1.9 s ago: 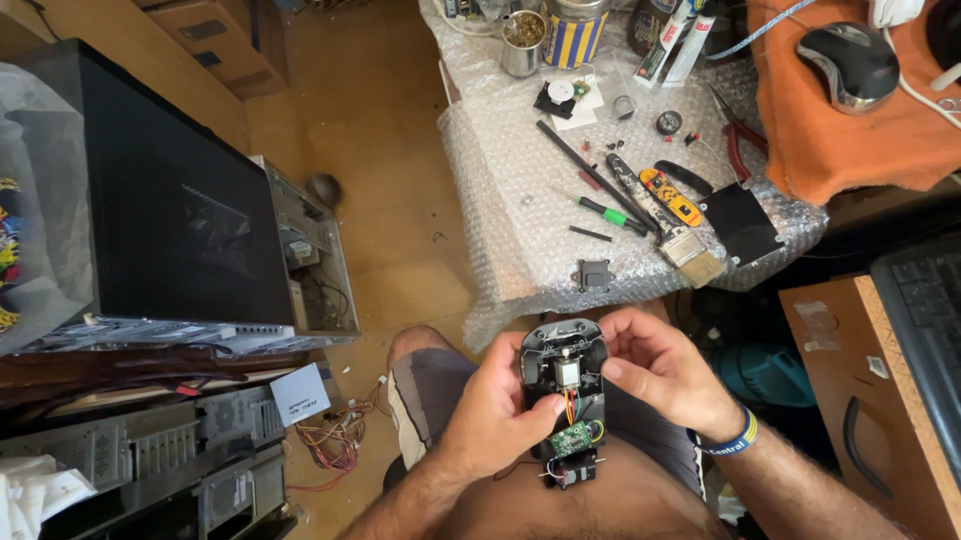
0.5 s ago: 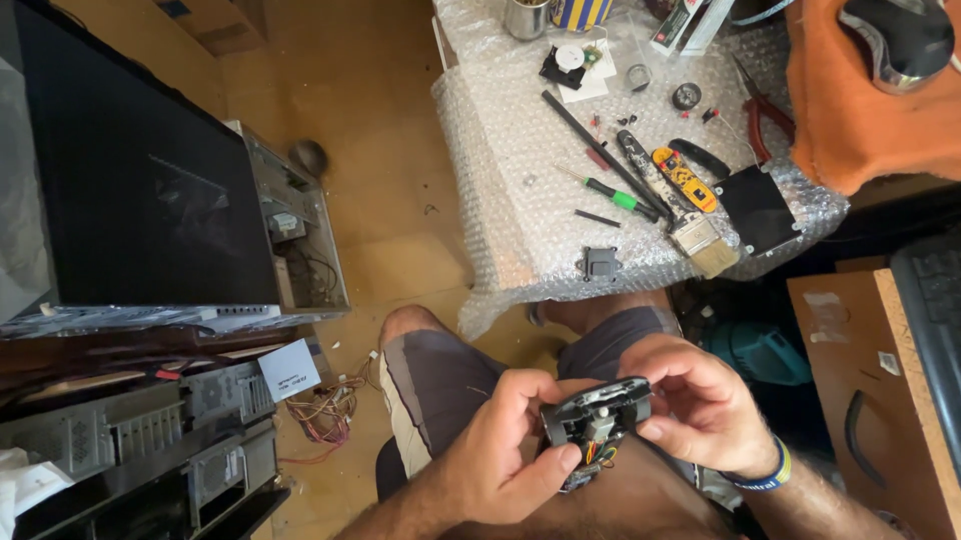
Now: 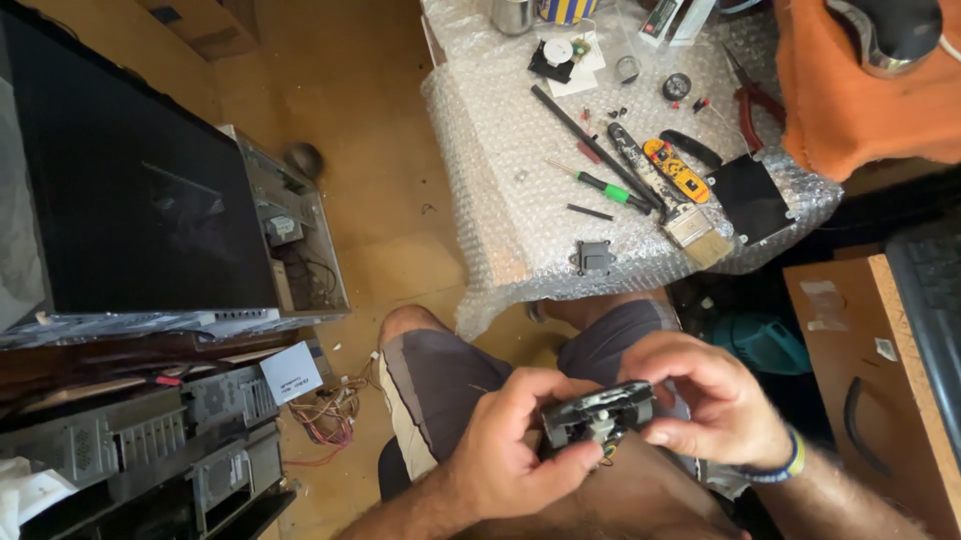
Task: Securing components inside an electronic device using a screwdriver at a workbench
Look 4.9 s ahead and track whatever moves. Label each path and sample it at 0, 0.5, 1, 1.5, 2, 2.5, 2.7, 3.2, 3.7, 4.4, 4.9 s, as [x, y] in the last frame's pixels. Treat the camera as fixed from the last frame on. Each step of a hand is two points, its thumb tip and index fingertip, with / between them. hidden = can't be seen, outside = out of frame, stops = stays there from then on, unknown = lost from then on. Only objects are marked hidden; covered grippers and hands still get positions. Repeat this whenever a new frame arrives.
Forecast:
black toy car chassis: [596, 420] [585, 420] [601, 438] [601, 418] [601, 420] [603, 419] [603, 418] [615, 430] [622, 438] [610, 430] [603, 431]
short black stick tool: [590, 212] [590, 212] [626, 271] [684, 369] [653, 381] [646, 381] [642, 378] [657, 411] [664, 424] [642, 379] [618, 359]
left hand: [595, 448]/[576, 386] [586, 433]/[556, 384] [609, 467]/[583, 411] [604, 436]/[572, 388] [608, 422]/[582, 375] [613, 420]/[586, 369] [612, 419]/[585, 369] [625, 454]/[591, 400] [635, 466]/[605, 407] [610, 431]/[589, 385] [577, 422]/[547, 395]
right hand: [658, 438]/[633, 380] [609, 228]/[607, 212] [617, 216]/[598, 184] [710, 371]/[704, 364] [703, 391]/[673, 384] [687, 387]/[667, 383] [688, 385]/[665, 381] [723, 440]/[699, 427] [720, 458]/[710, 454] [666, 385]/[647, 374] [646, 362]/[632, 355]

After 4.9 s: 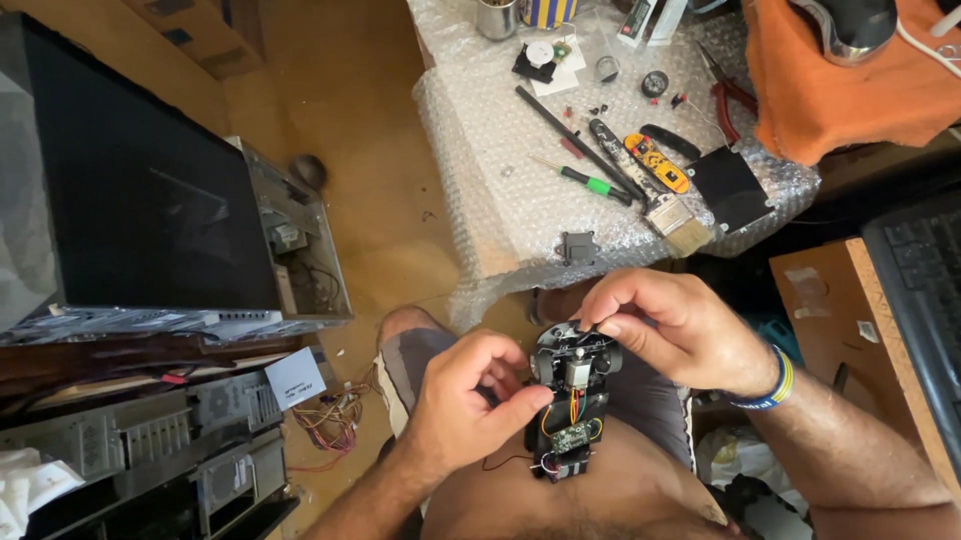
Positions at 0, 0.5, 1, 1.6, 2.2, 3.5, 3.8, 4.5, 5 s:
black toy car chassis: [571, 397] [565, 398] [562, 395] [560, 395] [556, 394] [567, 406] [574, 401] [589, 404] [561, 389]
short black stick tool: [580, 326] [571, 323] [567, 322] [566, 322] [563, 321] [586, 358] [617, 349] [654, 358] [618, 307]
left hand: [548, 393]/[520, 368] [540, 386]/[518, 348] [539, 381]/[509, 347] [525, 375]/[519, 353] [528, 370]/[521, 336] [550, 410]/[532, 369] [547, 412]/[537, 375] [569, 432]/[544, 394] [538, 391]/[508, 354]
right hand: [607, 327]/[595, 324] [591, 321]/[580, 319] [582, 317]/[572, 316] [580, 316]/[571, 315] [578, 317]/[568, 315] [607, 361]/[595, 351] [654, 347]/[648, 341] [638, 365]/[615, 370] [590, 319]/[610, 344]

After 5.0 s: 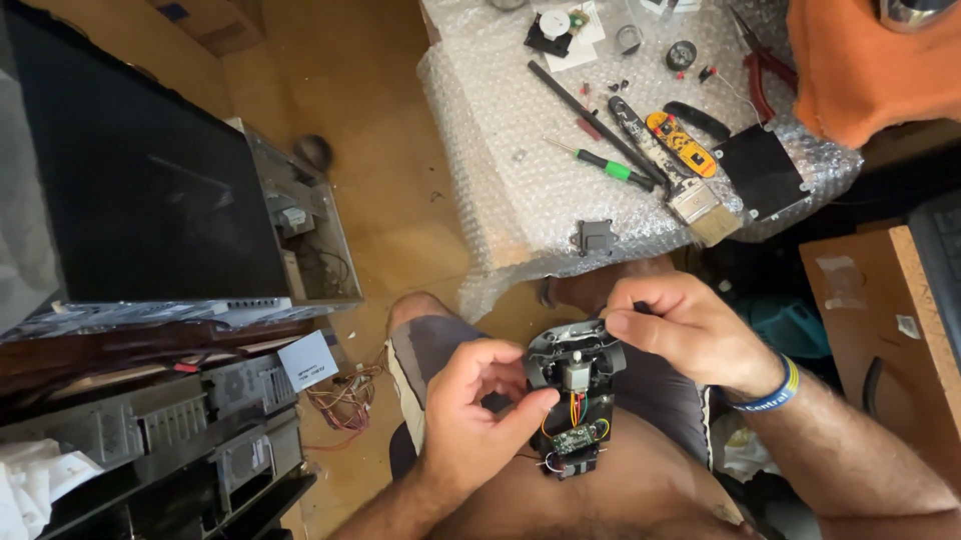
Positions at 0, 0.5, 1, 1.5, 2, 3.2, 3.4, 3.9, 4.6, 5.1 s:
black toy car chassis: [575, 393] [569, 398] [567, 397] [568, 394] [565, 395] [562, 397] [561, 397] [563, 395] [550, 397] [547, 396]
short black stick tool: [638, 307] [632, 307] [631, 306] [630, 301] [627, 301] [623, 302] [620, 301] [622, 299] [598, 300] [595, 302]
left hand: [551, 394]/[519, 355] [533, 385]/[509, 345] [526, 379]/[519, 347] [538, 390]/[514, 345] [529, 378]/[509, 346] [522, 383]/[509, 345] [527, 387]/[510, 354] [529, 383]/[503, 341] [496, 370]/[548, 315] [500, 375]/[562, 300]
right hand: [607, 320]/[628, 346] [602, 320]/[627, 344] [599, 318]/[621, 340] [599, 314]/[622, 337] [597, 313]/[619, 337] [592, 314]/[616, 337] [590, 315]/[616, 337] [591, 311]/[615, 336] [569, 314]/[575, 339] [567, 317]/[570, 340]

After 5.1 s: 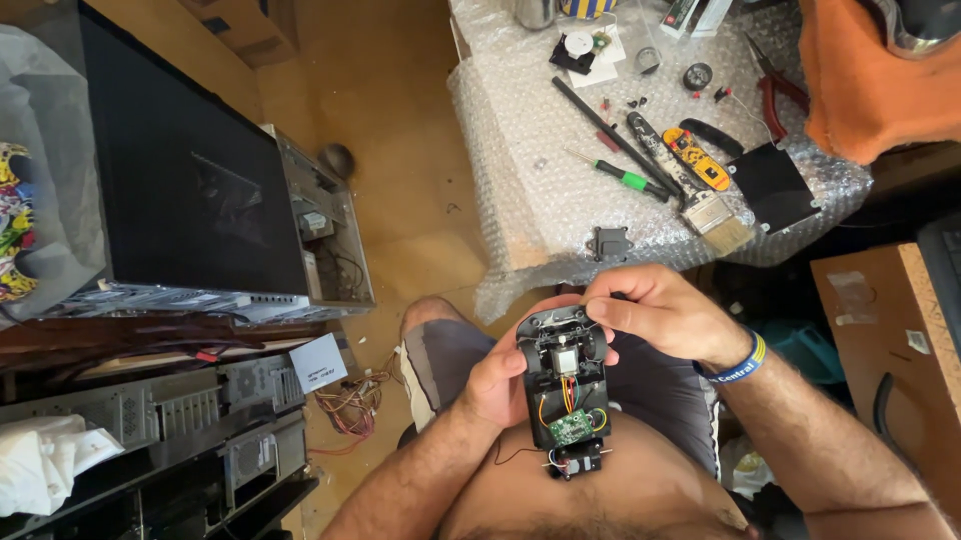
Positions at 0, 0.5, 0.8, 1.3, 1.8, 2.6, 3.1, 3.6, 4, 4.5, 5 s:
short black stick tool: [616, 297] [617, 259] [618, 239] [619, 209] [604, 201] [652, 396] [580, 382] [580, 381] [579, 385] [568, 393] [571, 393]
left hand: [522, 363]/[582, 297] [518, 326]/[600, 320] [528, 343]/[552, 325] [517, 347]/[533, 330] [514, 347]/[533, 335] [519, 344]/[539, 343] [533, 372]/[537, 344] [547, 395]/[539, 359] [531, 397]/[539, 366] [520, 396]/[529, 370] [513, 389]/[521, 378]
right hand: [587, 311]/[590, 333] [635, 256]/[610, 252] [603, 218]/[598, 181] [625, 193]/[631, 182] [609, 212]/[605, 191] [617, 391]/[630, 393] [592, 394]/[591, 380] [593, 392]/[603, 378] [590, 399]/[600, 389] [580, 413]/[588, 396] [582, 417]/[597, 405]

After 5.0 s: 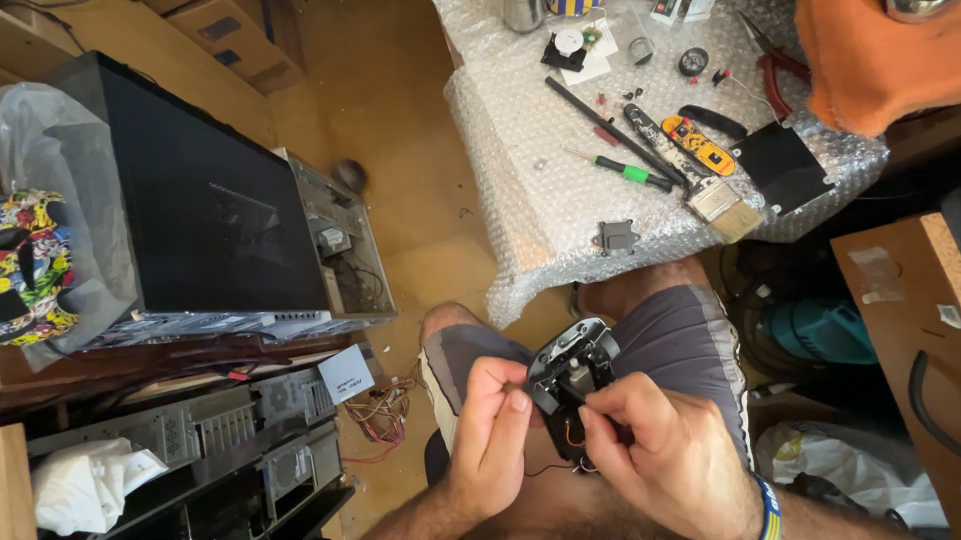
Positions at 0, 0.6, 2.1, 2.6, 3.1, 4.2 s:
left hand: [519, 396]/[527, 384] [541, 415]/[526, 380] [522, 408]/[527, 395] [524, 422]/[535, 405] [532, 420]/[535, 400] [539, 404]/[534, 369]

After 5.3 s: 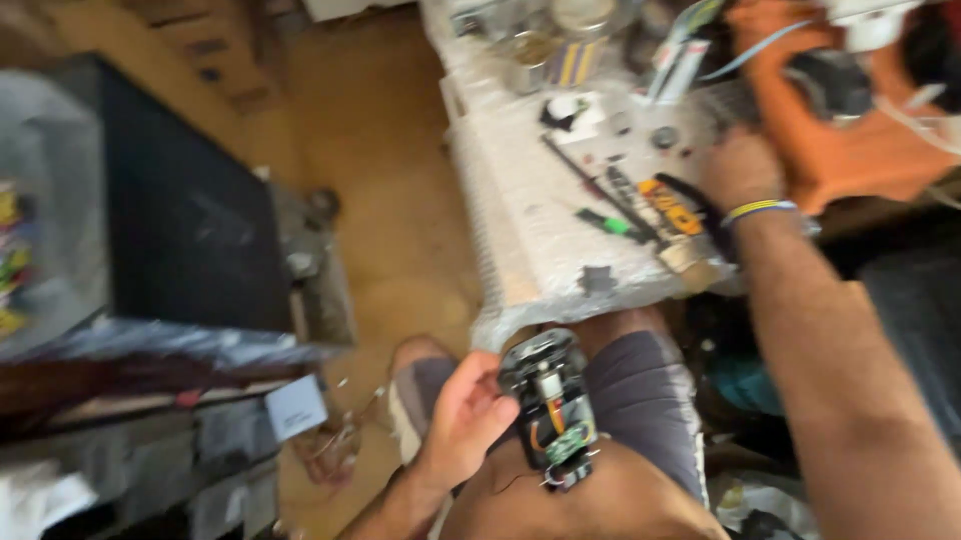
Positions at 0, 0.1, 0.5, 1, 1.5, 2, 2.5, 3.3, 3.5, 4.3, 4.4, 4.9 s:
black toy car chassis: [551, 405] [546, 409] [550, 412] [556, 414] [564, 421] [573, 423] [574, 429] [584, 433] [585, 434] [578, 424] stops
red-handled needle-nose pliers: hidden hidden [722, 149] [628, 463] [661, 493] [674, 490] [666, 486] [670, 484] [667, 483] [658, 476] [668, 478] [684, 397]
left hand: [510, 402]/[510, 377] [510, 404]/[507, 381] [510, 409]/[508, 386] [522, 410]/[518, 386] [533, 429]/[526, 404] [523, 426]/[533, 411] [531, 438]/[531, 426] [540, 443]/[546, 422] [540, 442]/[548, 423] [551, 437]/[542, 401] [547, 428]/[538, 396] [553, 419]/[546, 360]
right hand: [715, 157]/[726, 155] [717, 147]/[739, 146] [710, 150]/[733, 130] [610, 456]/[587, 417] [615, 477]/[575, 416] [622, 485]/[581, 426] [615, 495]/[575, 440] [618, 505]/[579, 445] [616, 506]/[577, 448] [615, 496]/[587, 425] [626, 501]/[602, 436] [627, 411]/[627, 395]

